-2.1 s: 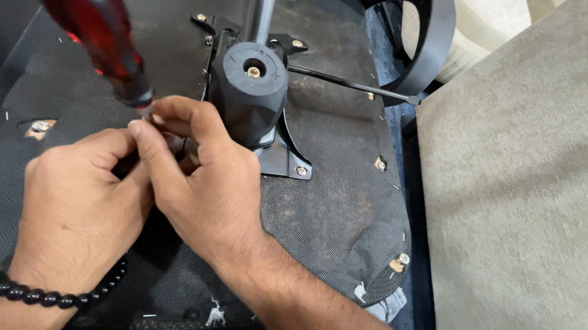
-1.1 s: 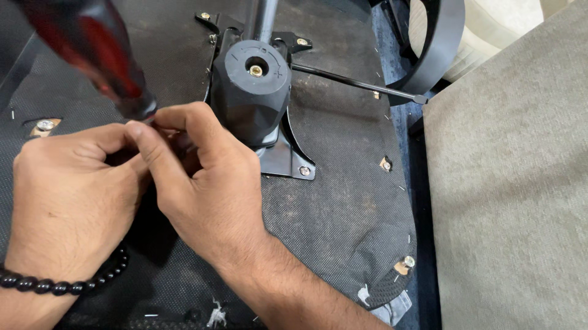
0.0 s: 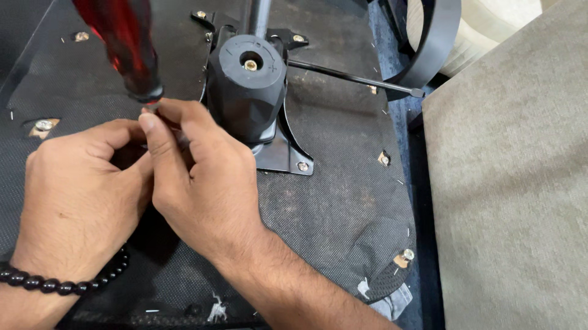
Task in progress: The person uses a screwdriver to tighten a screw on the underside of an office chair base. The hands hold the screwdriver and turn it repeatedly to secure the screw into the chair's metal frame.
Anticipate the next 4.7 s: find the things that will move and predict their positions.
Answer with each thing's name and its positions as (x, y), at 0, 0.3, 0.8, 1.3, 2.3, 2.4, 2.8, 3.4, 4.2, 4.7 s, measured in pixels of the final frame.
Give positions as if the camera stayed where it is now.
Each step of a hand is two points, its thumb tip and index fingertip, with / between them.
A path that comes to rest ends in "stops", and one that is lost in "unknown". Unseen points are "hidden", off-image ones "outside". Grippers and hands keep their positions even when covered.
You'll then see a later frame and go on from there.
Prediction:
red and black screwdriver: (141, 81) (129, 79) (117, 84) (133, 89) (121, 93) (120, 91) (130, 81) (130, 74) (146, 85) hidden
left hand: (164, 142)/(156, 140) (156, 139)/(152, 137) (156, 142)/(156, 144) (162, 142)/(157, 144) (162, 141)/(166, 147) (162, 143)/(169, 145) (168, 142)/(168, 140) (159, 150)/(158, 148) (158, 166)/(152, 157) (172, 152)/(169, 144)
right hand: (143, 122)/(152, 108) (139, 133)/(164, 108) (130, 128)/(139, 103) (139, 129)/(158, 116) (161, 142)/(152, 116) (159, 140)/(153, 119) (146, 130)/(159, 114) (139, 132)/(152, 114) (139, 133)/(141, 115) (138, 134)/(157, 123)

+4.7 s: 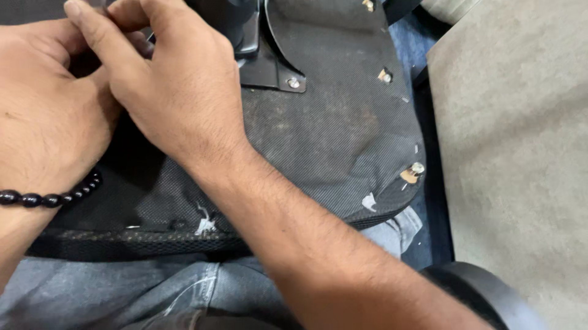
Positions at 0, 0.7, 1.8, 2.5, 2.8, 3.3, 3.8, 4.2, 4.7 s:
left hand: (139, 57)/(136, 51) (145, 61)/(131, 43) (152, 53)/(139, 51) (142, 38)/(137, 47) (134, 52)/(137, 50) (134, 59)/(135, 51) (137, 56)/(134, 52) (143, 47)/(145, 51) (154, 40)/(157, 39)
right hand: (91, 20)/(116, 19) (113, 9)/(121, 27) (114, 27)/(115, 22) (99, 15)/(123, 22) (102, 21)/(110, 3) (91, 39)/(115, 39) (94, 24)/(123, 36) (114, 20)/(123, 27) (133, 24)/(140, 52)

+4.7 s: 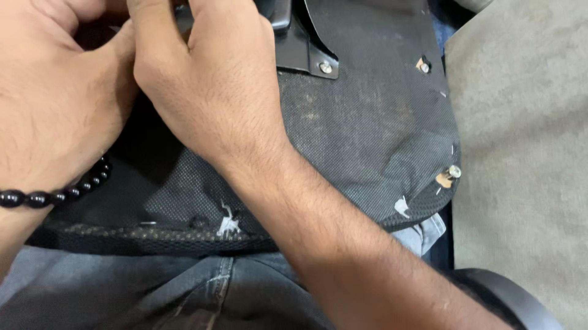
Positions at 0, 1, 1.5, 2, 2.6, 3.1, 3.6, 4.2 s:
left hand: (173, 16)/(175, 15) (147, 38)/(142, 28) (141, 32)/(136, 30) (148, 35)/(140, 47) (163, 23)/(155, 20) (165, 30)/(146, 42) (166, 34)/(158, 28) (177, 29)/(163, 23)
right hand: outside/(153, 30) outside outside outside outside outside outside outside/(152, 1)

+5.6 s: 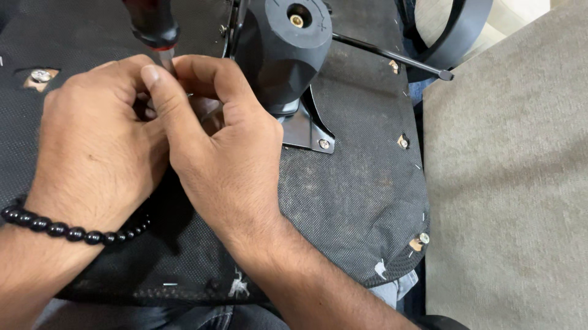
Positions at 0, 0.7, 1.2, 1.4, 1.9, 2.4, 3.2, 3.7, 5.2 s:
red and black screwdriver: (155, 29) (157, 16) (173, 35) (176, 31) (171, 53) (154, 53) (126, 40) (161, 41) (167, 21)
left hand: (183, 102)/(172, 94) (174, 93)/(180, 97) (189, 94)/(178, 102) (190, 96)/(195, 103) (184, 107)/(180, 112) (191, 79)/(222, 85) (183, 115)/(186, 111) (191, 107)/(183, 106) (194, 107)/(191, 104)
right hand: (162, 87)/(176, 79) (159, 83)/(189, 56) (185, 89)/(191, 75) (186, 73)/(189, 52) (182, 86)/(190, 80) (168, 82)/(187, 74) (171, 91)/(168, 75) (174, 74)/(190, 74) (178, 95)/(192, 59)

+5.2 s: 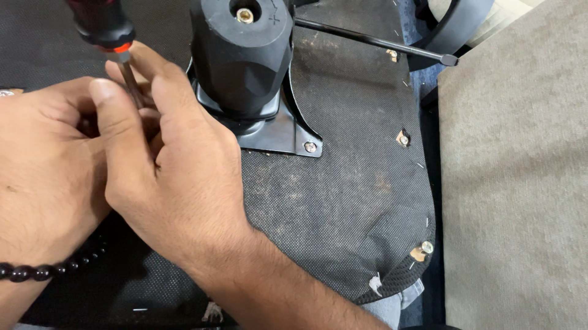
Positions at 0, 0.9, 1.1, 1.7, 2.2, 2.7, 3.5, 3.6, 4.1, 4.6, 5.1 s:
red and black screwdriver: (107, 29) (57, 50) (52, 61) (69, 27) (101, 24) (101, 29) (115, 40) (101, 39) (100, 27) (73, 26) (77, 20)
left hand: (157, 120)/(156, 116) (132, 132)/(129, 125) (144, 126)/(146, 128) (153, 118)/(150, 110) (150, 128)/(153, 115) (159, 121)/(156, 104) (145, 122)/(139, 109) (135, 117)/(134, 113) (128, 120)/(127, 111) (126, 118)/(131, 101) (123, 119)/(131, 112)
right hand: (118, 113)/(140, 69) (92, 99)/(106, 97) (102, 118)/(113, 101) (105, 94)/(124, 74) (120, 86)/(123, 65) (119, 99)/(134, 58) (104, 89)/(110, 67) (94, 88)/(109, 72) (91, 93)/(102, 59) (80, 104)/(106, 59) (76, 91)/(107, 69)

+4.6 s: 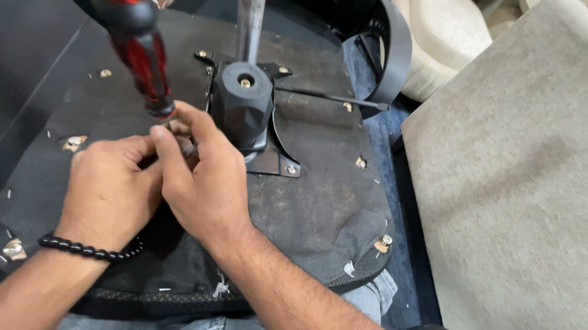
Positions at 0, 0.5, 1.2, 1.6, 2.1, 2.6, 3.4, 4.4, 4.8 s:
red and black screwdriver: (156, 95) (156, 92) (146, 115) (132, 130) (136, 142) (137, 132) (128, 109) (137, 103) (137, 109)
left hand: (178, 147)/(179, 138) (174, 149)/(176, 146) (180, 163)/(170, 162) (174, 169)/(170, 171) (173, 192)/(175, 186) (169, 198)/(176, 191) (174, 159)/(169, 153) (189, 159)/(191, 153) (184, 165)/(175, 159)
right hand: (161, 137)/(173, 112) (158, 130)/(171, 118) (164, 132)/(167, 107) (162, 142)/(167, 133) (166, 147)/(170, 129) (165, 147)/(164, 132) (162, 134)/(164, 124) (175, 130)/(170, 118) (172, 133)/(170, 125)

